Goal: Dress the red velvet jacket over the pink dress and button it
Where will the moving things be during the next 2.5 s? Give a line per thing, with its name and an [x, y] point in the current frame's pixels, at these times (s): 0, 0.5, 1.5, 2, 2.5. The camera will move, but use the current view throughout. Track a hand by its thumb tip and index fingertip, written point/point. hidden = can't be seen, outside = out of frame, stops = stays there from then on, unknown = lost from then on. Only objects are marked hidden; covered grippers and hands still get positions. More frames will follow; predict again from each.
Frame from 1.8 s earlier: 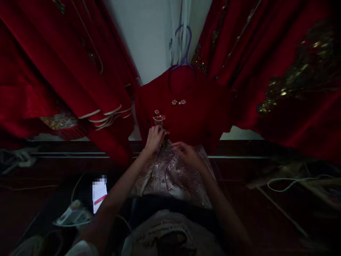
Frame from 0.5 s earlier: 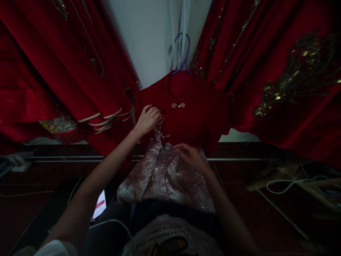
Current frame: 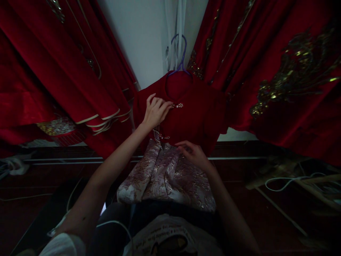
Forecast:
red velvet jacket: [180, 118] [182, 118] [192, 121] [181, 90] [179, 90]
left hand: [169, 108]/[171, 104] [179, 109]/[179, 106] [154, 99]/[148, 84] [134, 95]/[133, 87] [140, 88]/[139, 90]
right hand: [180, 148]/[175, 146] [181, 148]/[177, 146] [171, 99]/[188, 94] [213, 92]/[216, 92] [218, 85]/[216, 81]

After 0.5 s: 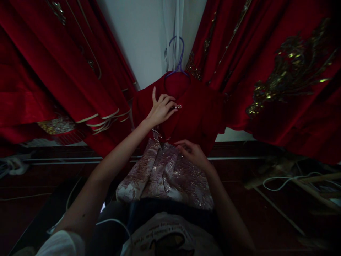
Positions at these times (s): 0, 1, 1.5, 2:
red velvet jacket: [180, 118] [189, 120] [179, 91] [177, 90]
left hand: [177, 109]/[177, 106] [153, 99]/[146, 84] [133, 95]/[132, 88] [139, 88]/[138, 91]
right hand: [178, 147]/[174, 145] [169, 99]/[185, 94] [210, 93]/[213, 93] [215, 86]/[213, 82]

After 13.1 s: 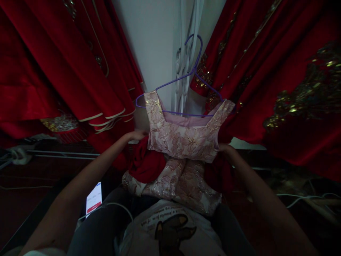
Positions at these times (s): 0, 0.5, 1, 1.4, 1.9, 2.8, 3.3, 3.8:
red velvet jacket: [145, 150] [143, 145] [197, 98] [201, 95] [188, 101] [188, 130] stops

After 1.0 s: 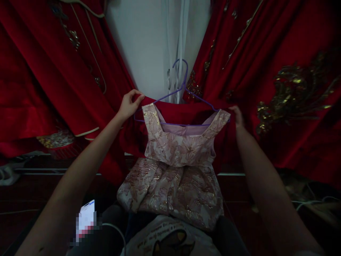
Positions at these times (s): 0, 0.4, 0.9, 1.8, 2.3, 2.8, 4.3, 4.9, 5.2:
red velvet jacket: [184, 114] [181, 115] [176, 116] [179, 142] [178, 144] [178, 144] [180, 142] [179, 133] [179, 134]
left hand: [144, 95]/[142, 96] [138, 97]/[137, 94] [147, 109]/[144, 109] [172, 128]/[171, 120] [176, 126]/[176, 125] [180, 130]/[178, 125] [180, 126]/[181, 125] [176, 129]/[183, 130] [178, 143]/[180, 141]
right hand: [228, 104]/[221, 107] [237, 111]/[243, 102] [201, 126]/[205, 129] [180, 129]/[182, 126] [183, 130]/[183, 127] [183, 126]/[183, 123] [183, 126]/[185, 118] [195, 147]/[200, 145] [178, 160]/[181, 150]

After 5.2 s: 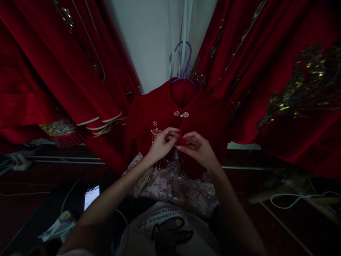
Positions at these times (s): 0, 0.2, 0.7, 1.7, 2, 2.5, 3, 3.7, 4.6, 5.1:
left hand: [178, 133]/[180, 131] [165, 139]/[165, 137] [160, 134]/[155, 128] [160, 130]/[160, 125] [159, 129]/[160, 126] [157, 133]/[156, 126] [165, 160]/[159, 142] [158, 153]/[146, 139] [163, 161]/[159, 143] unknown
right hand: [178, 149]/[182, 140] [168, 148]/[167, 139] [166, 137]/[170, 134] [163, 128]/[161, 126] [163, 127]/[161, 126] [170, 134]/[167, 132] [168, 154]/[170, 148] [168, 151]/[169, 149] [177, 152]/[178, 150] [180, 153]/[181, 151]

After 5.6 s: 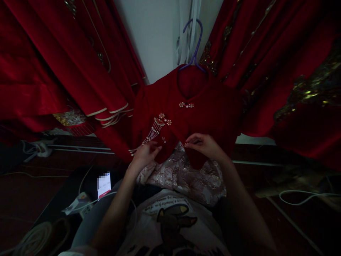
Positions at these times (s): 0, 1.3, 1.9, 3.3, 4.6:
left hand: [160, 147]/[158, 143] [168, 142]/[168, 138] [158, 138]/[157, 133] [168, 144]/[167, 142] [168, 145]/[167, 143]
right hand: [186, 145]/[186, 143] [170, 138]/[169, 136] [177, 141]/[179, 134] [173, 143]/[172, 141] [171, 143]/[172, 142]

